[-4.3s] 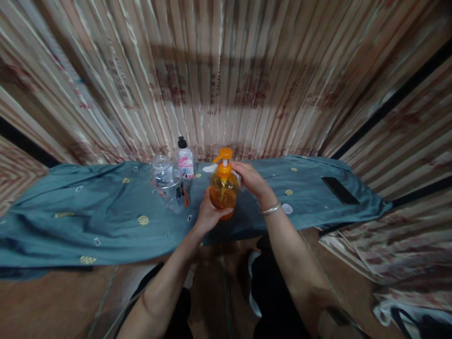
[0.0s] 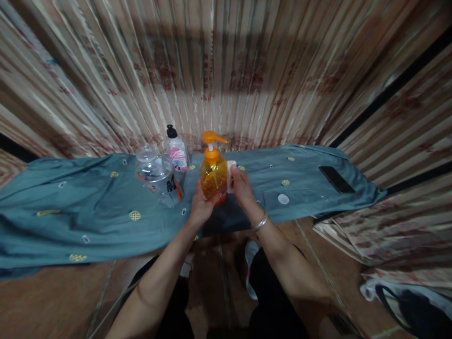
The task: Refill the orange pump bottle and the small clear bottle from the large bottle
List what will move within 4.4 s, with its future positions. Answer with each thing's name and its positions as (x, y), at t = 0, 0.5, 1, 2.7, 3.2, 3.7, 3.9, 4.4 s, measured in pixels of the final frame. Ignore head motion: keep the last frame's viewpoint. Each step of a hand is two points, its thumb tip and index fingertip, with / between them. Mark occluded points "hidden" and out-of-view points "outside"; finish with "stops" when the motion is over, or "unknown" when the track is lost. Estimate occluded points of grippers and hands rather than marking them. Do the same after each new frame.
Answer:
orange pump bottle: (213, 175) (199, 173) (216, 174) (216, 175) (211, 174) (204, 173) (201, 173) (198, 174)
white tissue: (231, 175) (219, 190) (230, 164) (230, 162) (230, 180) (227, 177) (229, 182) (219, 206)
left hand: (221, 193)/(207, 177) (211, 189)/(198, 176) (219, 200)/(207, 180) (220, 193)/(206, 176) unknown
right hand: (232, 163)/(228, 179) (216, 185)/(212, 182) (225, 171)/(217, 170) (220, 184)/(225, 158) (223, 184)/(218, 178) (226, 172)/(214, 177) (227, 172)/(215, 181) (220, 187)/(211, 193)

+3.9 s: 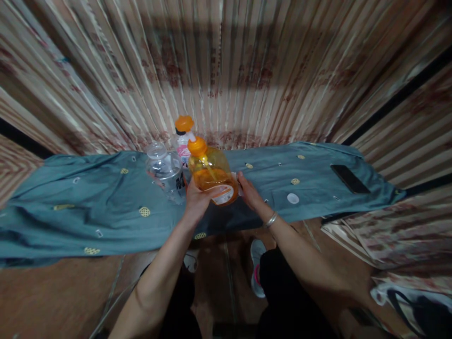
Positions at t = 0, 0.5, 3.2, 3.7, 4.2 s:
orange pump bottle: (210, 170) (206, 171) (226, 168) (232, 170) (230, 170)
white tissue: (237, 180) (226, 204) (242, 172) (245, 188) (240, 194)
left hand: (226, 186)/(213, 173) (223, 184)/(207, 171) (229, 188)/(219, 173) (232, 191)/(218, 166) (237, 190)/(226, 169)
right hand: (235, 170)/(223, 179) (227, 184)/(219, 191) (234, 180)/(233, 179) (240, 184)/(241, 187) (235, 203)/(231, 188)

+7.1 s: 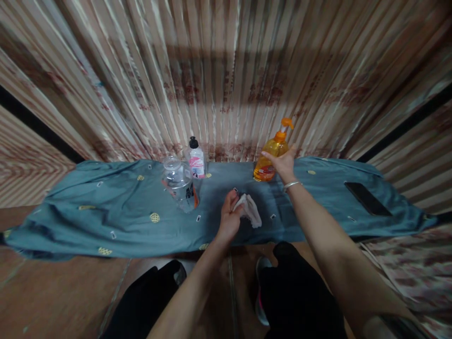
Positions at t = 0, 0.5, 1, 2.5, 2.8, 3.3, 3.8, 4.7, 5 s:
white tissue: hidden (248, 210) (248, 210) (237, 207) (235, 208) (226, 216) stops
small clear bottle with pink label and black cap: (196, 160) (196, 160) (196, 160) (196, 160) (196, 160) (196, 160) (215, 164) (223, 207) (226, 208)
right hand: (260, 154)/(283, 143) (265, 153)/(276, 144) (270, 156)/(277, 147) (246, 205)/(241, 199) (246, 204)/(242, 195) (197, 164)/(206, 142) (211, 164)/(222, 151) (222, 197)/(231, 187) (223, 195)/(228, 192)

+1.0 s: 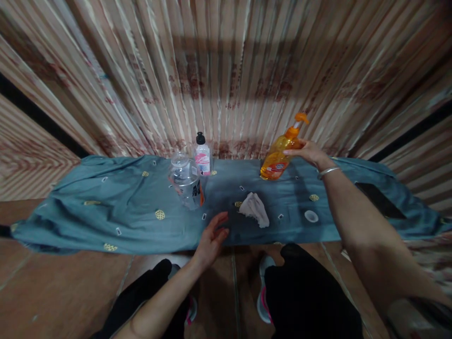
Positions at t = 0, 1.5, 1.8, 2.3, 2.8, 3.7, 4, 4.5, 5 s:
white tissue: (255, 209) (245, 205) (243, 207) (238, 215) stops
small clear bottle with pink label and black cap: (203, 156) (203, 156) (203, 156) (203, 156) (222, 160) (230, 205) stops
left hand: (227, 230)/(228, 214) (230, 216)/(238, 210) (224, 221)/(230, 206) (218, 222)/(219, 205) (222, 222)/(213, 198) (237, 222)/(217, 192) (237, 226)/(221, 195) stops
right hand: (279, 153)/(285, 144) (251, 203)/(246, 197) (252, 203)/(248, 193) (202, 160)/(211, 137) (217, 160)/(229, 147) (231, 195)/(239, 185) (232, 193)/(236, 190) (235, 197)/(243, 185) (236, 195)/(244, 185)

